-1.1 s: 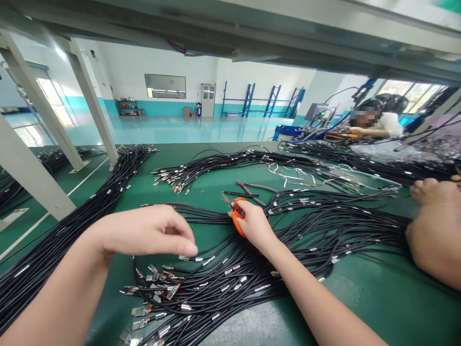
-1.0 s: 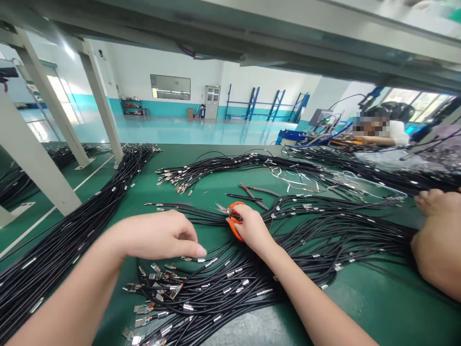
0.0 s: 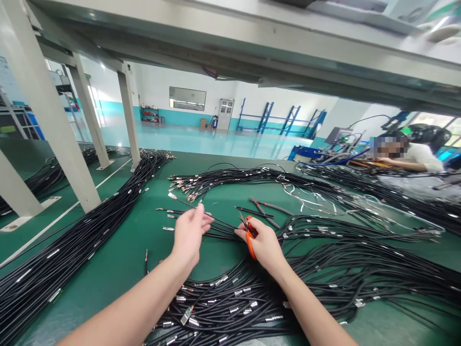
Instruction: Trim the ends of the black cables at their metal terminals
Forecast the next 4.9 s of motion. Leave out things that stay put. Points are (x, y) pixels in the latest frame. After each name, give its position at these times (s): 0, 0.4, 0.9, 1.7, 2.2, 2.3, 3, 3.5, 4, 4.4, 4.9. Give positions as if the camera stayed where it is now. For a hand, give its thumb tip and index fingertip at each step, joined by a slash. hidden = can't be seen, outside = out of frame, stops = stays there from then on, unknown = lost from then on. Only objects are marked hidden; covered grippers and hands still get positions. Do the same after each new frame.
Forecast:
orange-handled scissors: (249, 234) (265, 233) (272, 233) (268, 238) (268, 238) (268, 238) (266, 242) (267, 240) (269, 238) stops
black cable with metal terminal: (205, 215) (228, 224) (242, 235) (237, 238) (237, 237) (238, 237) (236, 240) (238, 240) stops
left hand: (207, 204)/(210, 214) (238, 224)/(244, 234) (248, 236)/(243, 245) (242, 242)/(240, 243) (241, 239)/(240, 238) (244, 240)/(243, 237) (236, 240)/(243, 244) (237, 239)/(243, 242) (240, 240)/(243, 243) (241, 239)/(244, 243) (245, 240)/(245, 241)
right hand: (234, 229)/(241, 232) (246, 221)/(242, 219) (252, 221)/(257, 233) (251, 232)/(247, 233) (248, 234)/(247, 235) (248, 234)/(246, 235) (247, 237)/(241, 238) (245, 235)/(243, 239) (246, 233)/(249, 238) stops

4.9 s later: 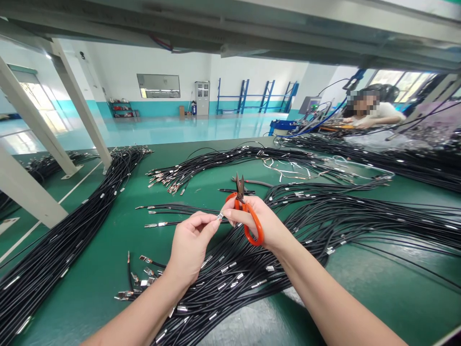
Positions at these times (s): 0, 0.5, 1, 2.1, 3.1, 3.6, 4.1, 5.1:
orange-handled scissors: (246, 212) (245, 212) (244, 214) (244, 214) (227, 219) stops
black cable with metal terminal: (217, 220) (217, 220) (215, 221) (215, 222) (198, 206) (199, 208) stops
left hand: (222, 221)/(222, 221) (222, 221)/(223, 223) (219, 220)/(220, 226) (217, 220)/(219, 224) (205, 207)/(205, 209) (204, 209)/(205, 210) stops
right hand: (223, 211)/(228, 220) (223, 211)/(227, 219) (222, 214)/(225, 220) (221, 213)/(224, 219) (220, 214)/(233, 216) (227, 217)/(236, 219) (227, 220)/(236, 222) (215, 216)/(233, 220)

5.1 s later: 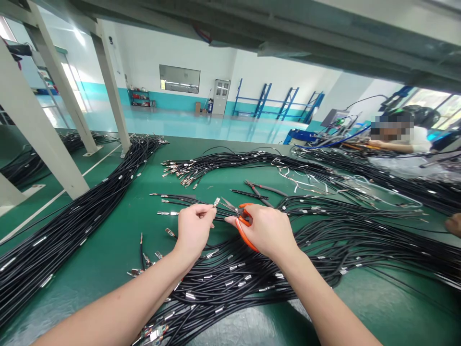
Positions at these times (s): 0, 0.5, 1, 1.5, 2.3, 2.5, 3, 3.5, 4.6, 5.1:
orange-handled scissors: (242, 220) (255, 219) (224, 220) (220, 220) (233, 212) (236, 217) (260, 214) (256, 214) stops
black cable with metal terminal: (214, 207) (209, 247) hidden hidden hidden hidden hidden hidden hidden hidden
black cable with metal terminal: hidden hidden hidden hidden (203, 202) (196, 192) (238, 215) (233, 213) stops
left hand: (217, 208)/(217, 208) (212, 209)/(221, 185) (197, 251)/(188, 261) (195, 249)/(191, 263) (212, 204)/(208, 209) (206, 182)/(209, 189) (245, 220)/(246, 228) (238, 216)/(237, 212) (237, 216)/(235, 219) (237, 215)/(237, 218)
right hand: (230, 214)/(246, 221) (240, 207)/(237, 206) (224, 220)/(219, 220) (223, 220)/(218, 221) (228, 206)/(230, 213) (229, 206)/(232, 214) (240, 203)/(243, 209) (238, 204)/(243, 212) (239, 203)/(245, 215) (238, 202)/(240, 211)

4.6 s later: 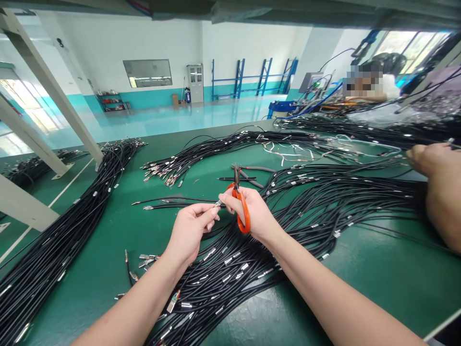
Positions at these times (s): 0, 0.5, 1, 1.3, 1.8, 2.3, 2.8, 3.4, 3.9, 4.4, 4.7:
orange-handled scissors: (240, 202) (237, 201) (210, 230) (206, 223) (222, 213) (228, 213) (246, 200) (246, 201) (245, 201) stops
black cable with metal terminal: (215, 207) (213, 207) (190, 256) (164, 239) hidden hidden hidden hidden hidden hidden hidden
black cable with metal terminal: hidden hidden hidden hidden (182, 190) (183, 190) (221, 202) (221, 205) (219, 205) (216, 205) (214, 205)
left hand: (221, 208)/(220, 211) (220, 207)/(222, 210) (244, 285)/(238, 260) (242, 284)/(232, 248) (222, 223)/(213, 232) (190, 184)/(196, 192) (225, 202)/(227, 205) (224, 204)/(223, 215) (222, 203)/(221, 212) (221, 202)/(219, 211) (218, 201)/(217, 210)
right hand: (219, 194)/(229, 205) (218, 193)/(223, 201) (204, 233)/(208, 235) (203, 227)/(209, 231) (204, 207)/(210, 212) (208, 204)/(211, 208) (222, 193)/(228, 202) (225, 193)/(238, 205) (223, 195)/(237, 208) (222, 194)/(234, 209) (221, 197)/(229, 207)

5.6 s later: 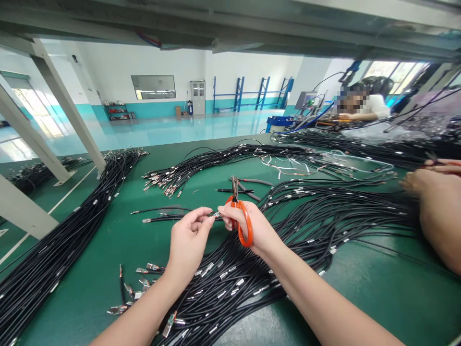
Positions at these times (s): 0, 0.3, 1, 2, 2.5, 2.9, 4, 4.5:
orange-handled scissors: (239, 214) (240, 214) (239, 213) (213, 224) (223, 219) (235, 213) (243, 211) (244, 214)
black cable with metal terminal: (212, 217) (213, 217) (195, 251) hidden hidden hidden hidden hidden
black cable with metal terminal: hidden hidden hidden hidden (183, 215) (187, 201) (216, 218) (216, 217)
left hand: (215, 217)/(215, 214) (216, 217)/(218, 212) (199, 216)/(203, 208) (200, 270)/(208, 263) (192, 207)/(196, 222) (190, 198)/(199, 205) (221, 219)/(217, 216) (218, 215)/(220, 225)
right hand: (219, 206)/(231, 221) (219, 207)/(231, 221) (215, 206)/(218, 215) (215, 222)/(212, 227) (213, 214)/(216, 220) (214, 206)/(215, 210) (222, 203)/(225, 211) (220, 205)/(231, 216)

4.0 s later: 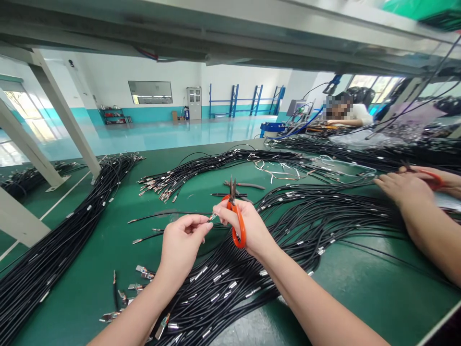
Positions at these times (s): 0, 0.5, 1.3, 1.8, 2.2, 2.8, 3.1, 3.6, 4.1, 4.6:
orange-handled scissors: (235, 214) (235, 217) (234, 218) (234, 218) (234, 217) (216, 224) (210, 228) (205, 228) (207, 223) (222, 223)
black cable with metal terminal: (209, 221) (210, 221) (209, 221) (209, 221) (209, 221) (168, 257) hidden hidden hidden hidden
left hand: (214, 222)/(211, 220) (211, 219)/(213, 228) (209, 220)/(212, 213) (208, 220)/(211, 218) (208, 220)/(211, 219) (161, 242)/(163, 249) (176, 255)/(182, 258) (193, 259)/(202, 263) (202, 258)/(199, 266) (158, 192)/(165, 193)
right hand: (215, 207)/(218, 215) (213, 209)/(223, 220) (213, 213)/(224, 221) (213, 213)/(225, 221) (213, 212)/(224, 221) (212, 225)/(214, 227) (211, 228)/(210, 232) (209, 227)/(203, 227) (208, 226)/(208, 227) (208, 214)/(212, 220)

